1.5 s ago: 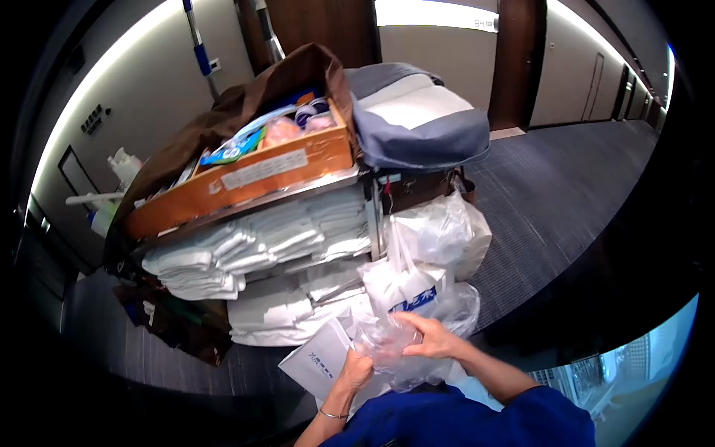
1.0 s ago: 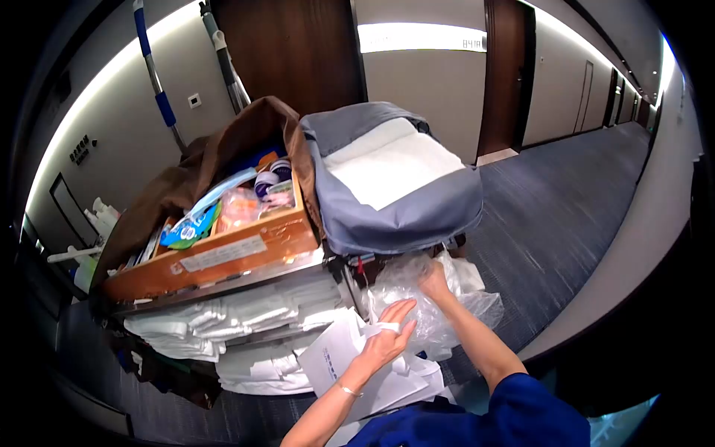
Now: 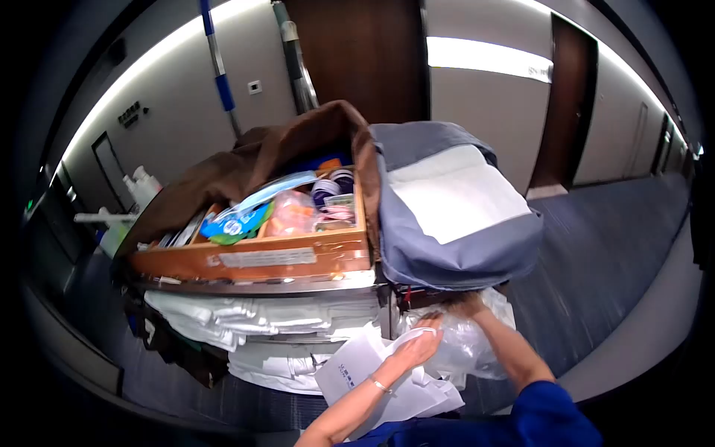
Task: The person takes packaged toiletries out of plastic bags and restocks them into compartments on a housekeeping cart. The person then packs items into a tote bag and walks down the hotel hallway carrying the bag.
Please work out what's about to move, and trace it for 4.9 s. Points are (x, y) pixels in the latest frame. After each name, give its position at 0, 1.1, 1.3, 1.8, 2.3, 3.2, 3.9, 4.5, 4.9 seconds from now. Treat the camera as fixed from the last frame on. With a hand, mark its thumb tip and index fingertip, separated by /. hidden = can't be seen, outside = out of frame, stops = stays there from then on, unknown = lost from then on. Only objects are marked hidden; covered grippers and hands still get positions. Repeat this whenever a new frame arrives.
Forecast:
white tote bag with blue logo: (380, 389) (275, 423) (257, 417) outside outside outside outside outside (209, 437)
left hand: (442, 335)/(440, 323) (191, 388)/(221, 379) (206, 416)/(222, 421) outside outside outside outside/(181, 438) outside/(181, 443) (153, 432)/(159, 423)
right hand: (441, 303)/(442, 291) (322, 430)/(305, 410) (308, 403)/(307, 397) outside/(212, 446) outside/(227, 437) outside (220, 443)/(202, 435) (150, 389)/(136, 298) (275, 399)/(240, 404)

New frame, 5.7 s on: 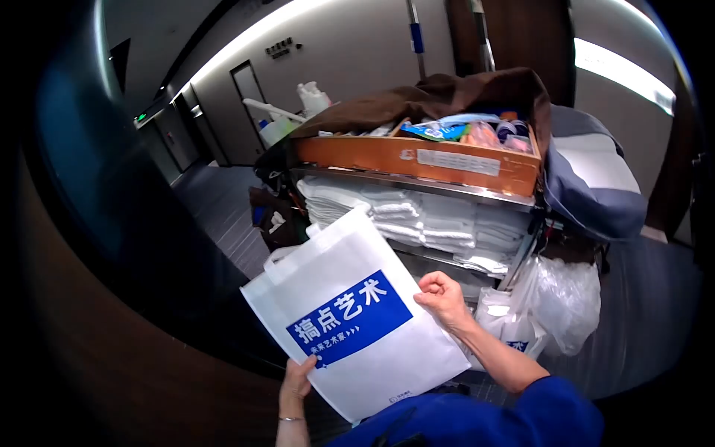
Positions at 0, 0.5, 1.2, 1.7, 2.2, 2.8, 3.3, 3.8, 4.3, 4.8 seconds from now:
white tote bag with blue logo: (352, 318) (370, 350) (381, 364) (380, 358) (374, 374) (384, 382) (385, 354) (333, 305) (367, 361) (393, 406)
left hand: (306, 350)/(304, 333) (312, 341)/(319, 340) (332, 363)/(339, 359) (352, 395)/(351, 379) (360, 405)/(362, 390) (367, 392)/(374, 384) (360, 379)/(360, 361) (289, 347)/(297, 339) (331, 418)/(313, 388) (351, 411)/(355, 421)
right hand: (416, 295)/(419, 284) (419, 318)/(413, 319) (463, 346)/(438, 317) (466, 365)/(466, 359) (431, 383)/(417, 367) (391, 414)/(369, 415) (426, 330)/(433, 321) (409, 295)/(403, 282) (451, 366)/(437, 341) (463, 385)/(463, 386)

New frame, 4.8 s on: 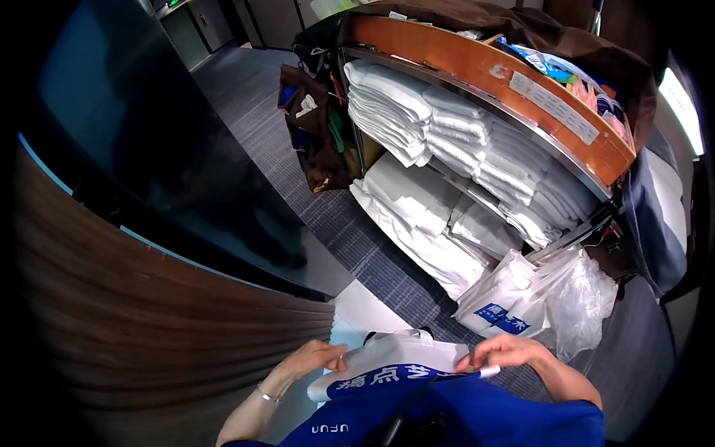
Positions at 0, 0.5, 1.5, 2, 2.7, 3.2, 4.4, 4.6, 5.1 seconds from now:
white tote bag with blue logo: (393, 363) (403, 361) (385, 319) (388, 325) (351, 305) (342, 338) (395, 370) (404, 373) (474, 419)
left hand: (345, 356)/(345, 364) (360, 352)/(363, 348) (303, 321)/(264, 285) (333, 359)/(329, 336) (336, 354)/(297, 318) (312, 353)/(308, 340) (306, 320)/(309, 281) (350, 330)/(358, 283) (443, 420)/(475, 426)
right hand: (475, 367)/(474, 366) (449, 345)/(441, 343) (481, 286)/(480, 269) (487, 308)/(490, 285) (367, 354)/(360, 349) (340, 344)/(335, 326) (439, 396)/(448, 383) (441, 407)/(454, 405) (439, 440)/(449, 439)

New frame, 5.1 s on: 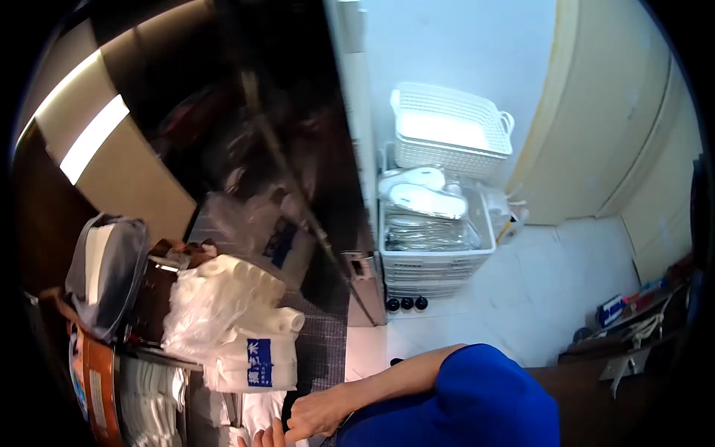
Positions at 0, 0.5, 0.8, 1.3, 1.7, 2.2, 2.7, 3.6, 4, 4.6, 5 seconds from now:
white tote bag with blue logo: (268, 430) (374, 375) (359, 382) (307, 415) outside hidden hidden hidden hidden hidden hidden
left hand: outside/(275, 424) (348, 402)/(339, 394) (357, 402)/(340, 393) (300, 425)/(287, 430) outside unknown
right hand: (317, 431)/(306, 428) (399, 363)/(393, 351) (393, 363)/(382, 354) (312, 364)/(302, 365) (200, 393)/(191, 402) unknown

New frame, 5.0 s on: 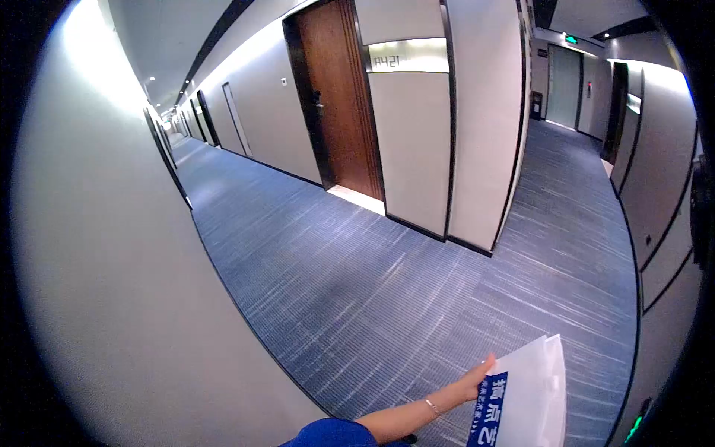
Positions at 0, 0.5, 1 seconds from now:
white tote bag with blue logo: (523, 400) (592, 370) (605, 412)
left hand: (495, 356)/(508, 368) (561, 378)/(558, 391) (604, 365)/(605, 380)
right hand: (522, 427)/(528, 423) (545, 412)/(547, 409) (568, 419)/(549, 429)

